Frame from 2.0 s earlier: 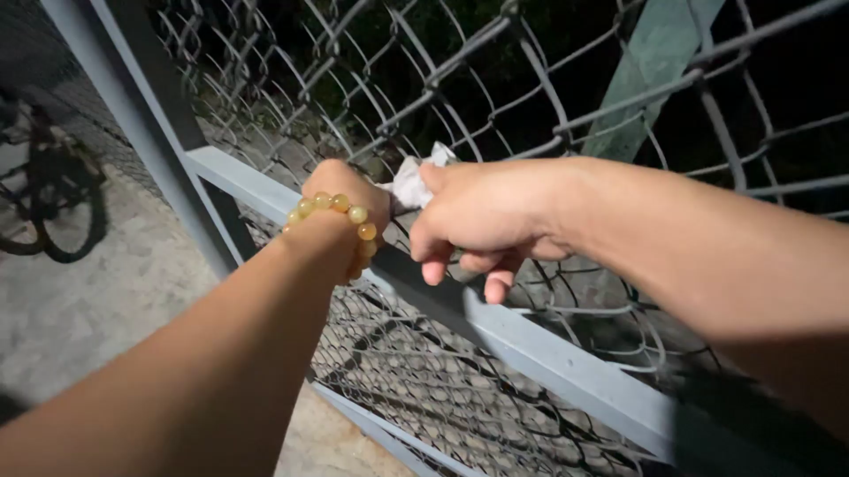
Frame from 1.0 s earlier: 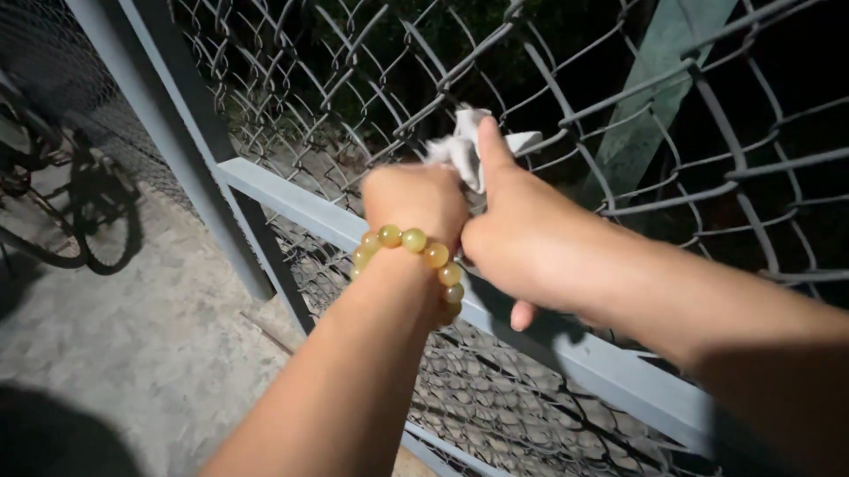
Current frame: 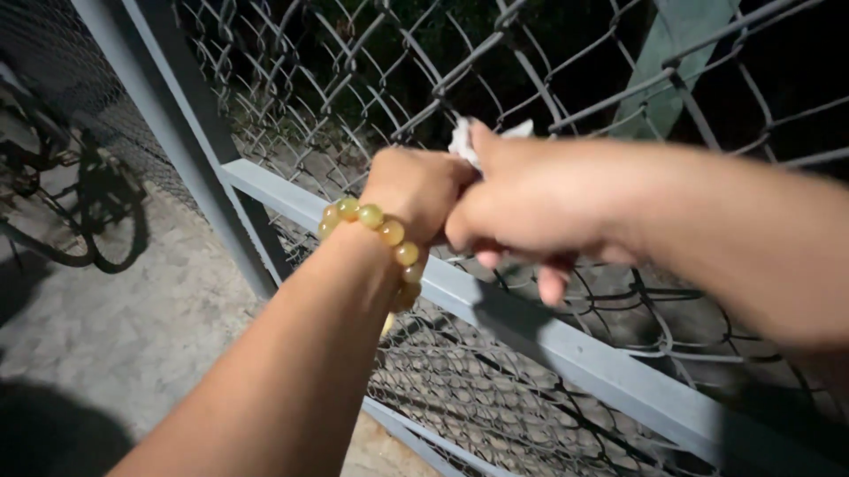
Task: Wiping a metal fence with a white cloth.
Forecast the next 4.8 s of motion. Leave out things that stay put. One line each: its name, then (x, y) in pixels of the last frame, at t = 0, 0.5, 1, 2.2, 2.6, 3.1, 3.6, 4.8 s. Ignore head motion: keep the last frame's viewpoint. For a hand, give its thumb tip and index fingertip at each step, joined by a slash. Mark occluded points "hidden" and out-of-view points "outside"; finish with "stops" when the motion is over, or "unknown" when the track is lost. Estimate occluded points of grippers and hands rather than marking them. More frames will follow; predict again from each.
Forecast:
white cloth: (467, 140) (452, 111) (463, 131) (439, 102) (434, 146) (446, 111) (423, 207) (440, 182)
left hand: (453, 136)/(464, 150) (444, 127)/(461, 132) (465, 156)/(458, 178) (413, 102)/(407, 99) (410, 182)/(413, 191) (443, 132)/(458, 144) (399, 219)/(393, 215) (421, 211)/(423, 206)
right hand: (452, 237)/(467, 179) (457, 204)/(445, 179) (462, 235)/(457, 188) (454, 206)/(456, 183) (454, 215)/(441, 173) (463, 212)/(447, 172) (448, 305)/(464, 233) (451, 206)/(439, 207)

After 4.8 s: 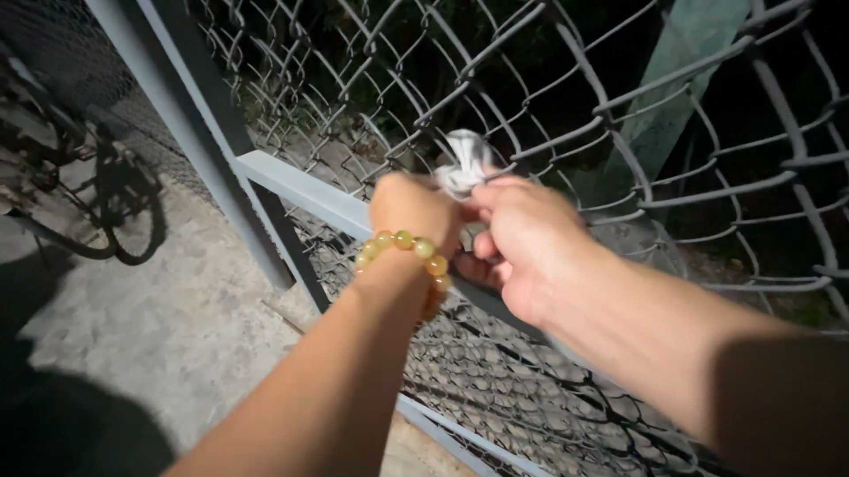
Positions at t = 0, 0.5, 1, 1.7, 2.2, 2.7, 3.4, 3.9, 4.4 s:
white cloth: (464, 164) (444, 194) (444, 192) (441, 187) (480, 178) (480, 182) (505, 173) (506, 156) (486, 175)
left hand: (444, 196)/(446, 191) (421, 217)/(420, 207) (433, 205)/(432, 197) (429, 206)/(438, 189) (435, 201)/(448, 192) (438, 197)/(438, 186) (468, 182)/(477, 157) (483, 161)/(490, 148) (446, 218)/(441, 229)
right hand: (477, 190)/(464, 191) (473, 207)/(471, 201) (464, 206)/(461, 199) (460, 224)/(454, 229) (472, 191)/(467, 196) (471, 194)/(459, 200) (503, 191)/(490, 200) (512, 182)/(508, 188) (478, 198)/(470, 202)

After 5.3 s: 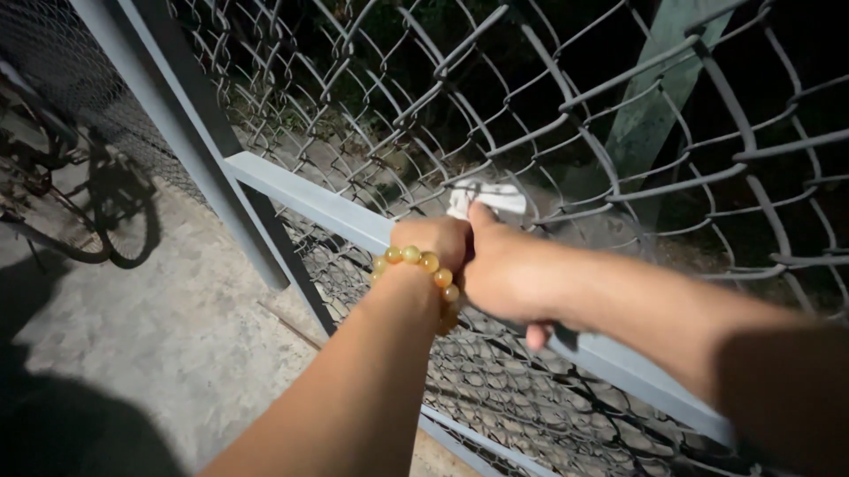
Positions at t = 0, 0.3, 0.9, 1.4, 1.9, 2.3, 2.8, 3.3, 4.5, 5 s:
white cloth: (483, 199) (474, 178) (475, 204) (468, 188) (474, 188) (460, 198) (460, 195) (466, 204) (461, 209) (444, 199)
left hand: (467, 219)/(456, 238) (457, 203)/(460, 211) (467, 217)/(460, 238) (463, 214)/(458, 234) (462, 210)/(462, 224) (453, 203)/(459, 204) (454, 199)/(461, 209) (462, 215)/(472, 227) (445, 236)/(438, 251) (386, 198)/(379, 194)
right hand: (462, 275)/(485, 200) (470, 261)/(469, 191) (472, 269)/(479, 271) (455, 261)/(465, 236) (477, 272)/(478, 194) (456, 259)/(466, 263) (453, 253)/(449, 226) (459, 260)/(453, 224) (467, 290)/(492, 207) (448, 258)/(467, 190)

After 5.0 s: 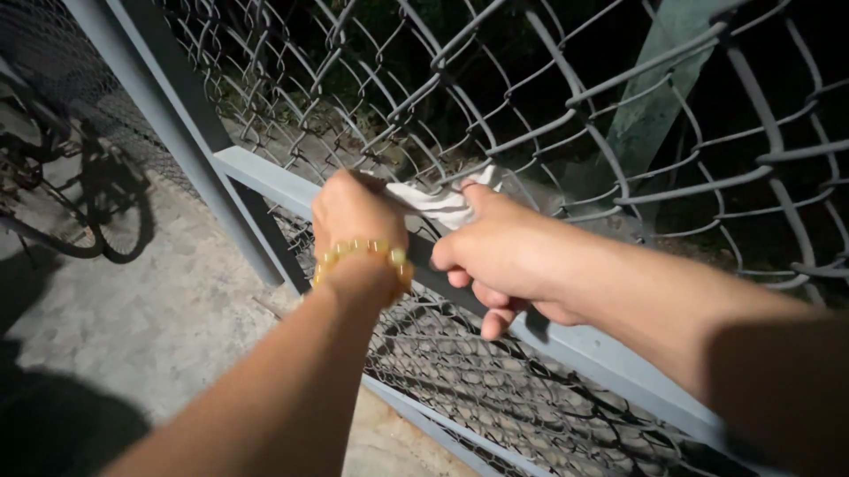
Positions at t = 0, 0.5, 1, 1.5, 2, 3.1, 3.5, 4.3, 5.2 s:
white cloth: (440, 199) (437, 198) (442, 196) (469, 202) (462, 206) (465, 177) (438, 171) (417, 150) (419, 103)
left hand: (380, 197)/(373, 193) (407, 203)/(387, 208) (443, 213)/(451, 228) (470, 220)/(479, 231) (448, 219)/(435, 237) (456, 229)/(447, 240) (414, 163)/(410, 172) (393, 144)/(391, 147) (373, 121)/(374, 140)
right hand: (444, 261)/(465, 189) (431, 254)/(457, 229) (428, 238)/(442, 237) (467, 278)/(479, 216) (461, 270)/(470, 234) (450, 257)/(450, 240) (462, 264)/(475, 199) (414, 235)/(399, 245) (393, 163)/(362, 132)

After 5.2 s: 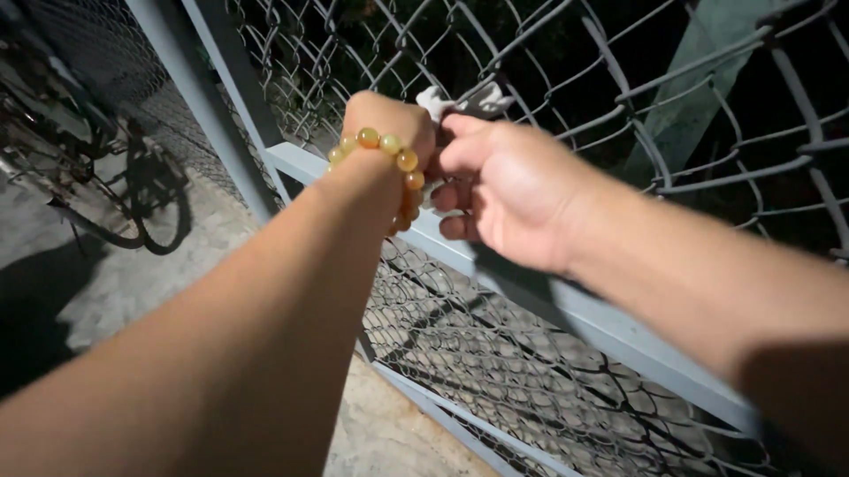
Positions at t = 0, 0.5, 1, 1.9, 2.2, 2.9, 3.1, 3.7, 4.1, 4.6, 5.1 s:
white cloth: (462, 102) (468, 85) (481, 69) (527, 69) (531, 83) (475, 107) (518, 72) (498, 72) (506, 68) (511, 84) (511, 76)
left hand: (415, 119)/(415, 137) (443, 87)/(450, 84) (467, 74)/(465, 61) (512, 76)/(524, 107) (525, 97)/(527, 128) (463, 135)/(467, 153) (478, 136)/(489, 149) (457, 132)/(461, 163) (446, 143)/(445, 171) (487, 105)/(503, 119) (485, 90)/(508, 104)
right hand: (440, 155)/(411, 127) (467, 141)/(467, 141) (481, 125)/(470, 111) (533, 144)/(517, 108) (516, 183)/(520, 112) (507, 78)/(523, 117) (543, 81)/(543, 108) (471, 159)/(493, 115) (433, 180)/(505, 63) (489, 182)/(488, 155) (480, 186)/(485, 146)

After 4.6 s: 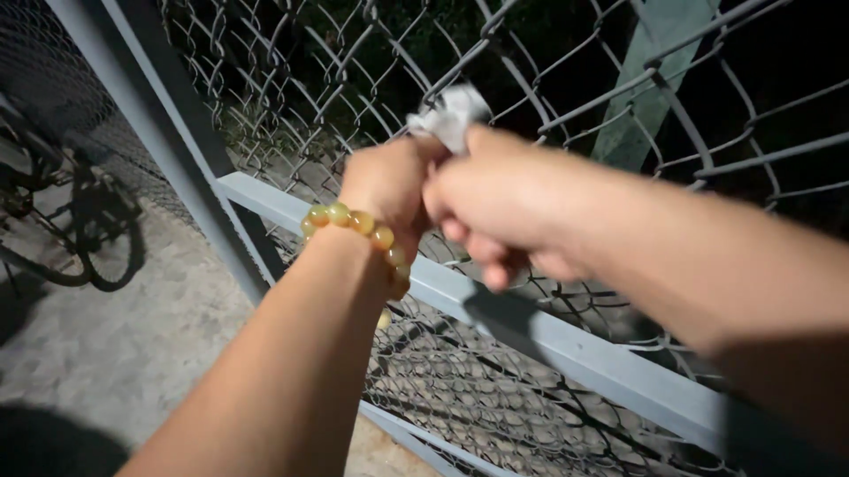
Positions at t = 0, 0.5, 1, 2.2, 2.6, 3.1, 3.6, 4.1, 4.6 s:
white cloth: (452, 117) (451, 110) (450, 78) (466, 217) (442, 205) (447, 185) (437, 203) (444, 212) (452, 201)
left hand: (434, 136)/(450, 148) (429, 122)/(452, 134) (446, 128)/(466, 141) (460, 255)/(454, 249) (398, 207)/(390, 213) (419, 209)/(427, 208) (425, 213)/(426, 216) (410, 221)/(398, 226) (440, 215)/(441, 201)
right hand: (436, 210)/(434, 184) (426, 214)/(430, 175) (430, 191)/(427, 162) (487, 220)/(491, 263) (495, 192)/(474, 213) (442, 214)/(428, 230) (440, 279)/(439, 240) (426, 274)/(445, 237) (463, 269)/(455, 235)

